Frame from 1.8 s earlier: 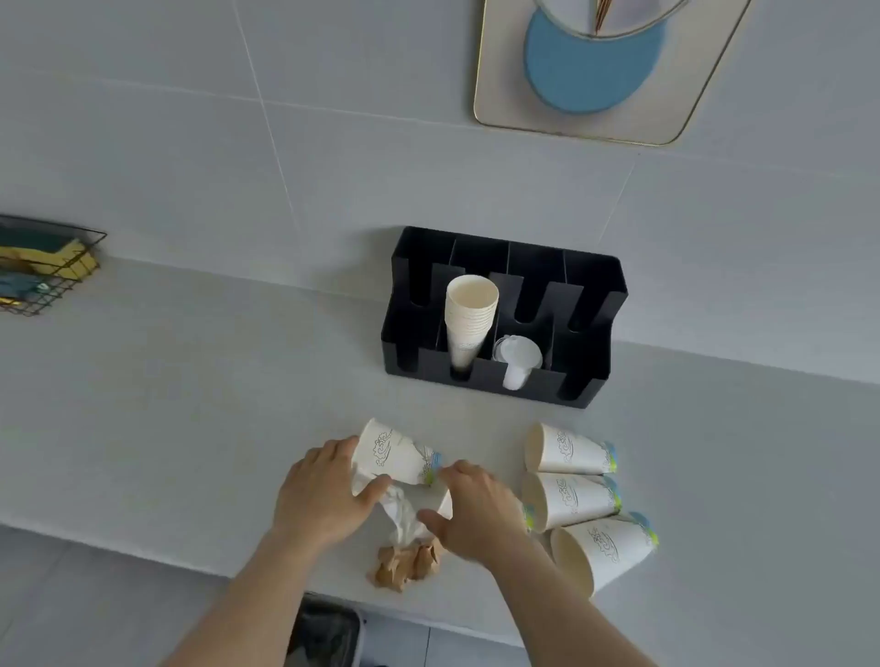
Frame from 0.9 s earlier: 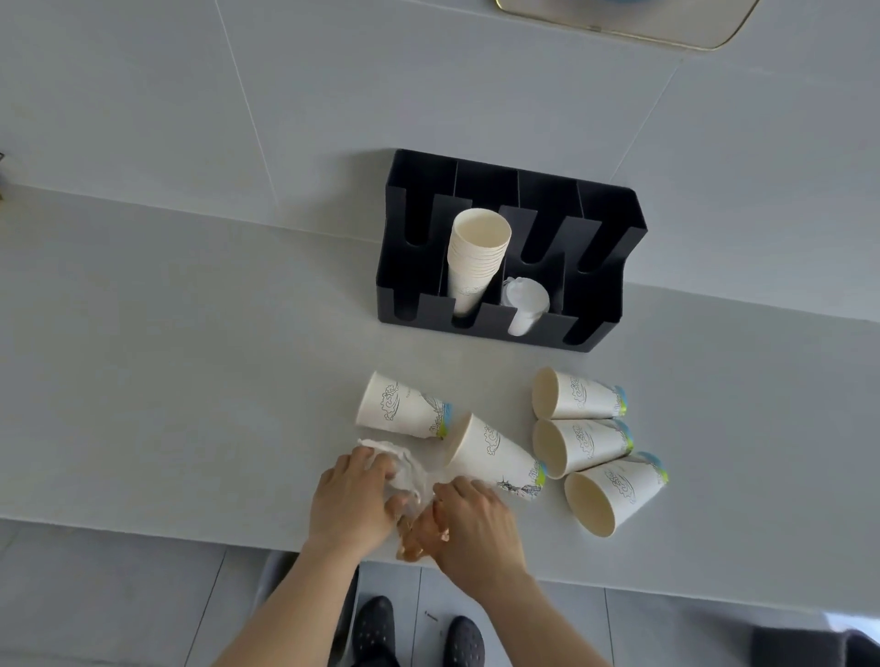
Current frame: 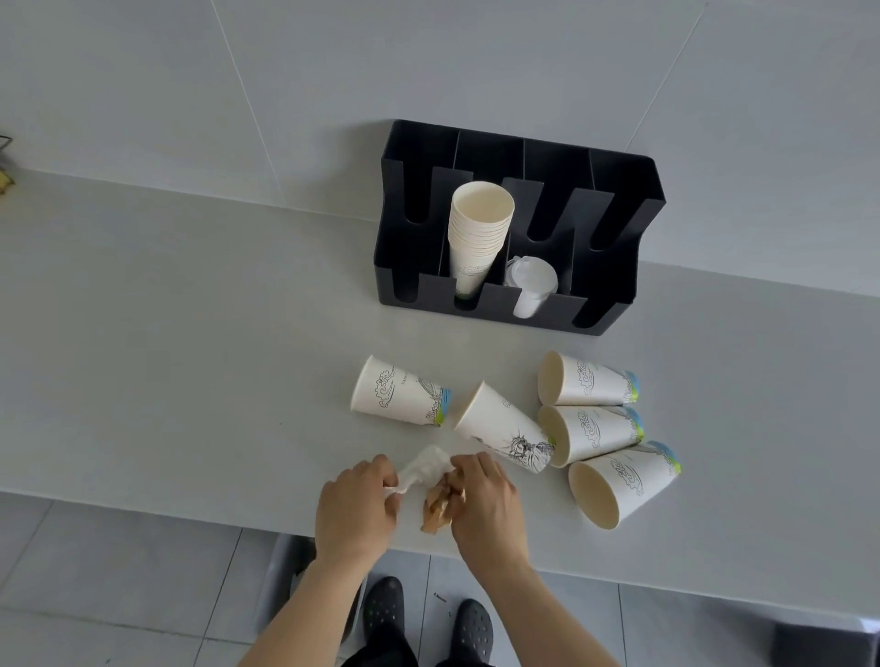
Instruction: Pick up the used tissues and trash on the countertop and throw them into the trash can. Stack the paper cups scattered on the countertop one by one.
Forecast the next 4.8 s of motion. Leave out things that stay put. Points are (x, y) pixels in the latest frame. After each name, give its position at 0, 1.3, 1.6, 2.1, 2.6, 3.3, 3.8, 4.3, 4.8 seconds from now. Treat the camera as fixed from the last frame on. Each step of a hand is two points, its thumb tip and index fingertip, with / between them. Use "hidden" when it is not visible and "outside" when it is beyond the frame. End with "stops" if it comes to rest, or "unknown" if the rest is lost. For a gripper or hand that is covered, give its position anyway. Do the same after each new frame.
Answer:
crumpled white tissue: (421, 469) (235, 597) (238, 618) (258, 607) (261, 596) hidden hidden hidden hidden
crumpled brown paper: (440, 505) (279, 595) (273, 617) (284, 615) hidden hidden hidden hidden hidden
printed white paper cup: (502, 428) (502, 428) (502, 428) (502, 428) (502, 428) (502, 428) (502, 428) (502, 428) (485, 456)
left hand: (400, 494)/(393, 482) (263, 605)/(241, 581) (262, 625)/(243, 606) (276, 611)/(265, 597) (256, 623)/(232, 605) (205, 622)/(177, 583) (310, 509)/(288, 451) (524, 495)/(507, 429) (524, 453)/(450, 426)
right hand: (469, 514)/(453, 477) (283, 587)/(260, 571) (273, 614)/(254, 603) (284, 607)/(276, 593) (282, 610)/(284, 564) (235, 621)/(238, 573) (356, 518)/(372, 466) (589, 538)/(597, 495) (635, 603)/(625, 506)

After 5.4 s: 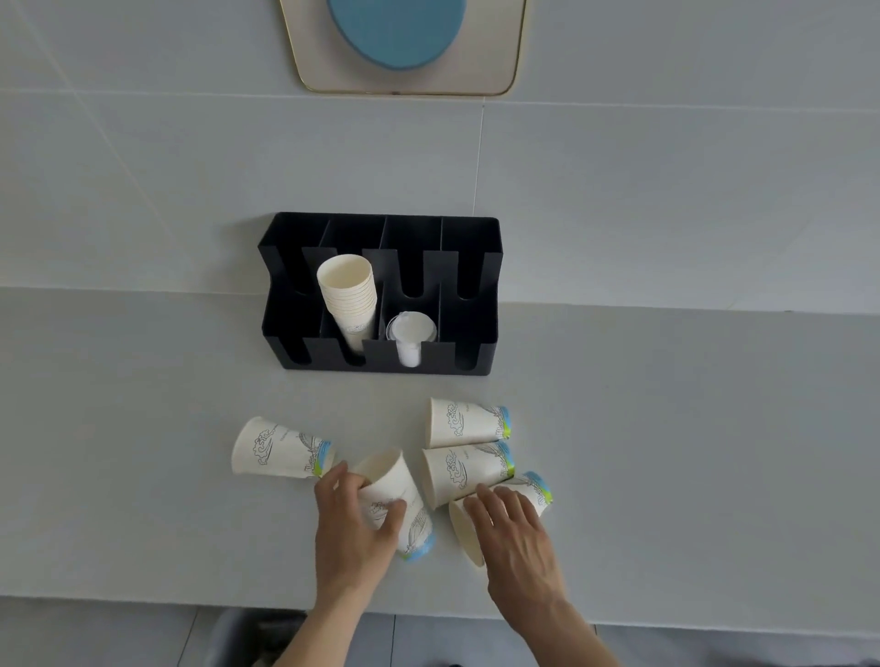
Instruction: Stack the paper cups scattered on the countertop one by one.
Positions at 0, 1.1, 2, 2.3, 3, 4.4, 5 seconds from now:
printed white paper cup: (500, 512) (454, 430) (400, 485) (401, 485) (395, 496) hidden hidden
printed white paper cup: (466, 470) (466, 470) (469, 492) (473, 493) (406, 436) (401, 486) (401, 484)
printed white paper cup: (467, 422) (467, 422) (467, 422) (467, 422) (467, 422) (460, 430) (445, 395)
left hand: (400, 506)/(373, 491) (397, 547)/(365, 458) (392, 525)/(364, 445) (396, 521)/(369, 445) (401, 519)/(374, 452) stops
right hand: (512, 595)/(476, 522) (393, 471)/(441, 417) (456, 525)/(458, 460) (462, 556)/(457, 477) (371, 464)/(406, 418) (448, 452)/(446, 390) (419, 419)/(452, 366)

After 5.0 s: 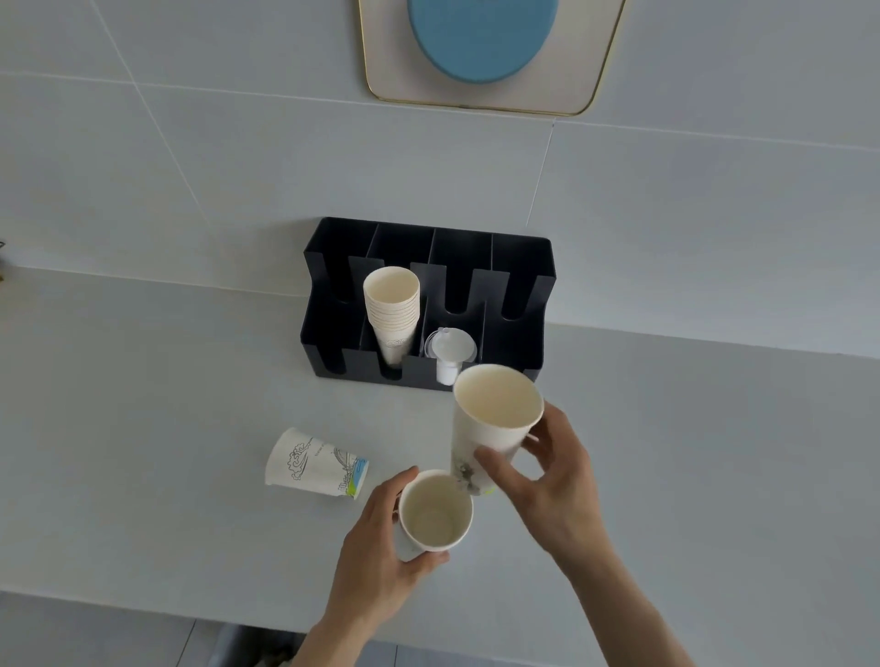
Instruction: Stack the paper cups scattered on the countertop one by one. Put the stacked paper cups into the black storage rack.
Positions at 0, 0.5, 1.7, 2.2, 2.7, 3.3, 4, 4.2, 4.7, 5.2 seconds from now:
printed white paper cup: (314, 465) (314, 465) (314, 465) (321, 456) (370, 418) (406, 428) (393, 470) (392, 473) (390, 473) (429, 420)
printed white paper cup: hidden hidden hidden hidden hidden (379, 508) (380, 505) (382, 508) (383, 509) (429, 468)
printed white paper cup: (436, 510) (435, 536) hidden hidden hidden hidden hidden hidden hidden hidden
printed white paper cup: (491, 424) (436, 496) (301, 502) (236, 505) (255, 493) (376, 483) hidden hidden hidden hidden
left hand: (450, 560)/(418, 476) (453, 558)/(421, 483) (341, 547)/(293, 484) (288, 543)/(235, 488) (303, 536)/(254, 475) (403, 522)/(361, 442) (353, 461)/(358, 442) (353, 465)/(355, 454) (350, 470)/(350, 469) (390, 417)/(398, 422)
right hand: (479, 457)/(514, 401) (428, 538)/(457, 460) (325, 448)/(326, 436) (313, 463)/(323, 425) (348, 453)/(369, 398) (383, 476)/(415, 409) (426, 479)/(424, 437) (423, 464)/(423, 443) (423, 477)/(419, 469) (477, 418)/(464, 416)

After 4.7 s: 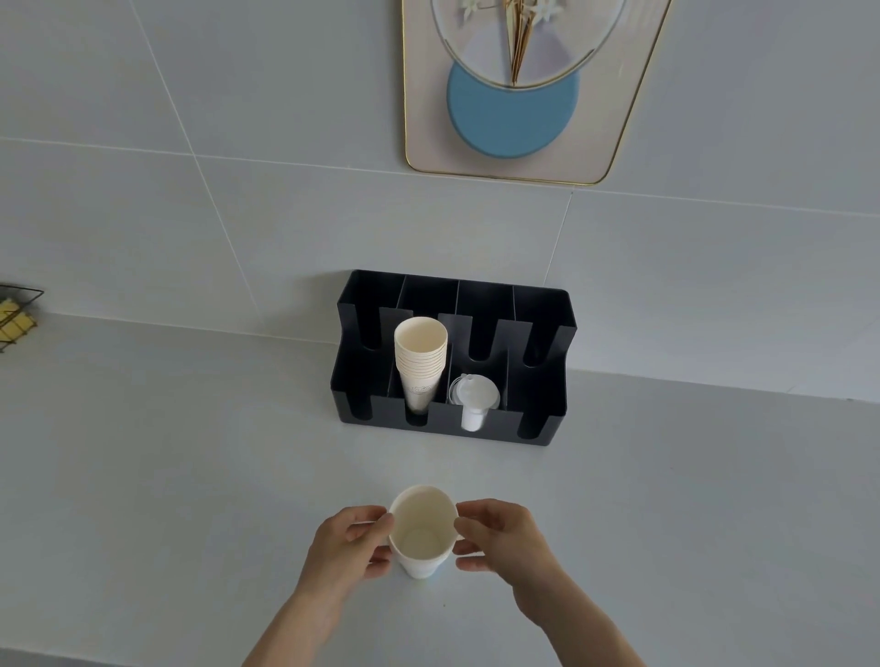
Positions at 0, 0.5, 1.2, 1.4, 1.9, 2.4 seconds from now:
printed white paper cup: (422, 524) (472, 472) (452, 275) (433, 239) (418, 256) (418, 297)
printed white paper cup: (422, 562) (472, 520) (449, 338) (431, 303) (414, 306) (415, 330)
left hand: (389, 521)/(388, 519) (433, 468)/(440, 472) (415, 260)/(421, 277) (397, 224)/(403, 243) (389, 247)/(396, 258) (394, 290)/(397, 299)
right hand: (461, 528)/(456, 520) (516, 469)/(503, 466) (502, 275)/(487, 292) (483, 236)/(471, 253) (460, 258)/(449, 270) (455, 303)/(441, 311)

